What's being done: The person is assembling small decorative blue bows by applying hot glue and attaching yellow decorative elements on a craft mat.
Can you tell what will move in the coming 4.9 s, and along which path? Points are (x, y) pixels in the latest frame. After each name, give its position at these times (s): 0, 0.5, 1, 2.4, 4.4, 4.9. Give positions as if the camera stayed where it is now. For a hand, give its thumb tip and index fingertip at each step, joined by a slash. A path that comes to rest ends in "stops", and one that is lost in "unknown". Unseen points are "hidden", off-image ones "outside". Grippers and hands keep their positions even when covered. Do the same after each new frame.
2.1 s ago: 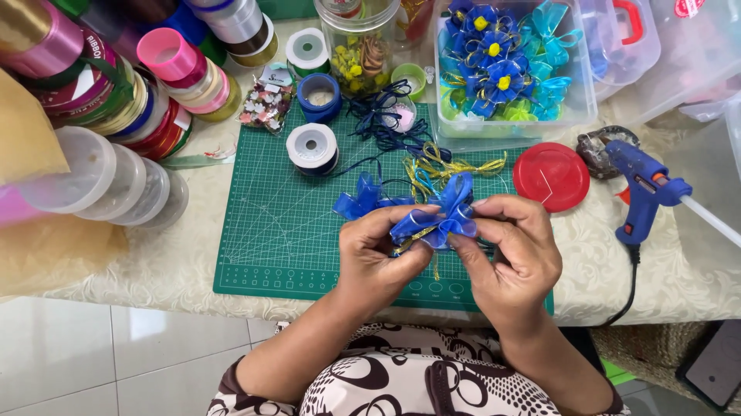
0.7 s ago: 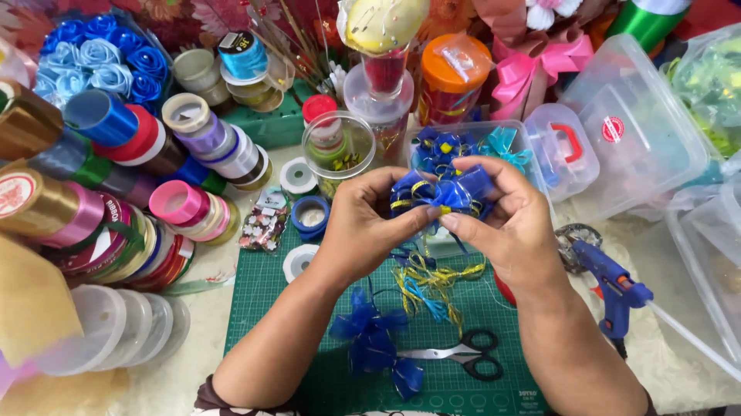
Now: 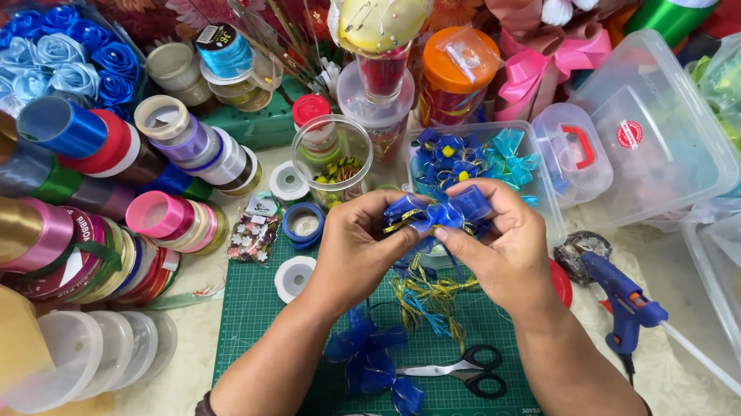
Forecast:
blue bow with yellow center: (438, 215) (438, 213) (444, 211) (435, 204) (494, 149) (494, 149)
left hand: (427, 229)/(429, 205) (426, 222)/(424, 195) (438, 233)/(431, 197) (426, 213)/(410, 168) outside (392, 385)/(398, 370)
right hand: (437, 229)/(452, 195) (438, 225)/(454, 197) (444, 229)/(462, 176) (468, 219)/(485, 159) outside (450, 373)/(445, 359)

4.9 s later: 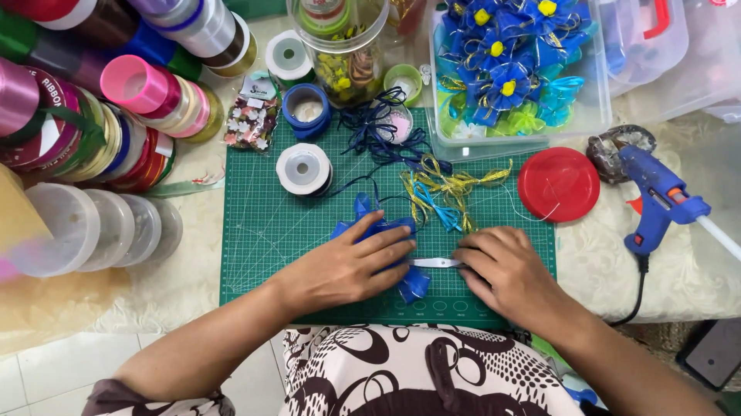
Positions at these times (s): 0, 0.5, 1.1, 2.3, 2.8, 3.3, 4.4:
bunch of plain blue ribbon bows: (380, 245) (380, 234) (372, 171) (360, 180) stops
black-handled scissors: (461, 263) (466, 254) (480, 242) (488, 247) stops
white spool of dark ribbon: (303, 169) (303, 169) (303, 169) (303, 169) (297, 178) (281, 191) (285, 191)
roll of sheer blue ribbon: (306, 109) (306, 109) (306, 109) (306, 109) (306, 109) (306, 109) (293, 120)
left hand: (399, 280)/(407, 267) (402, 266)/(409, 257) (384, 190)/(391, 182) (326, 202)/(312, 137) (299, 209)/(310, 152) (296, 204)/(288, 152) (297, 142)/(295, 104)
right hand: (458, 274)/(454, 261) (471, 259)/(471, 251) (488, 248)/(486, 239) (491, 232)/(485, 211) (506, 236)/(500, 215) (510, 239)/(506, 219) (497, 245)/(491, 226)

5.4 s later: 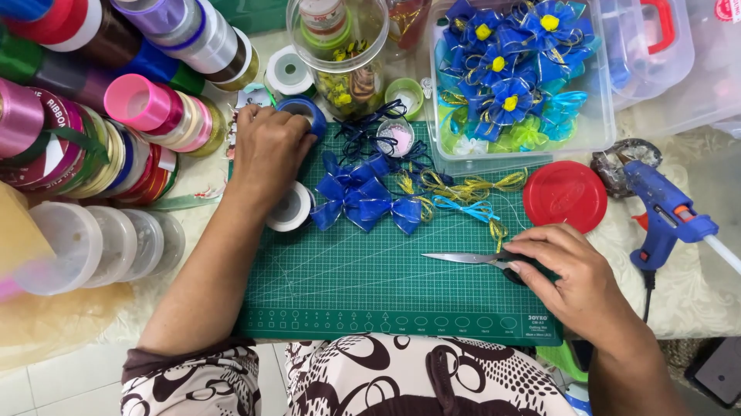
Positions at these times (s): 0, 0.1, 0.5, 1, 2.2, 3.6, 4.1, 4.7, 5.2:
roll of sheer blue ribbon: (301, 119) (301, 117) (291, 124) (296, 114) hidden (278, 127) (275, 131) (287, 126) (287, 126)
needle with white thread: hidden hidden (562, 219) (562, 219) (566, 210) (556, 115) (569, 108) (589, 172) (558, 49)
left hand: (310, 139)/(298, 136) (310, 132)/(300, 135) (281, 89)/(282, 98) (196, 6)/(209, 9) (284, 62)/(291, 65) (367, 20)/(378, 34) (353, 17)/(372, 22) (491, 106)/(513, 33) (360, 32)/(400, 54)
right hand: (511, 268)/(506, 247) (512, 267)/(507, 247) (507, 262)/(500, 245) (534, 255)/(528, 240) (566, 215)/(568, 215) unknown

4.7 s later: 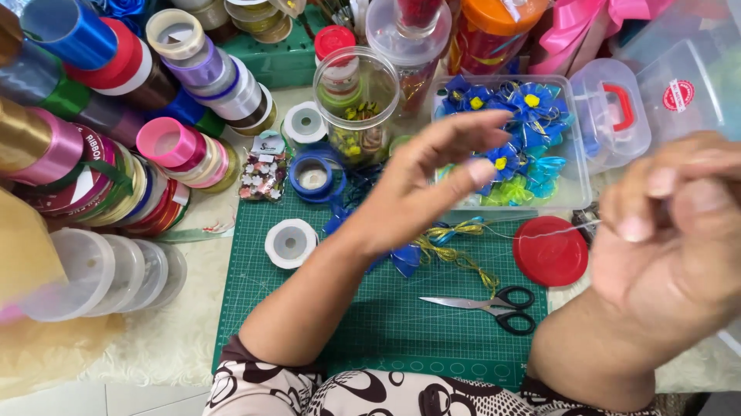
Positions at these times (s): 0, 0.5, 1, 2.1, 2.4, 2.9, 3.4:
needle with white thread: (567, 229) (539, 131) (510, 110) (446, 151) (445, 152) (447, 146) (448, 145)
left hand: (488, 171)/(505, 118) (385, 108)/(416, 126) (346, 85)/(377, 93) (440, 139)/(468, 117) (441, 137)/(464, 117) (438, 129)/(461, 113) (438, 128)/(462, 114)
right hand: (691, 186)/(685, 173) outside/(735, 139) (688, 91)/(685, 78) (442, 159)/(432, 160) (435, 149)/(433, 156) (458, 142)/(459, 146) (453, 145)/(463, 136)

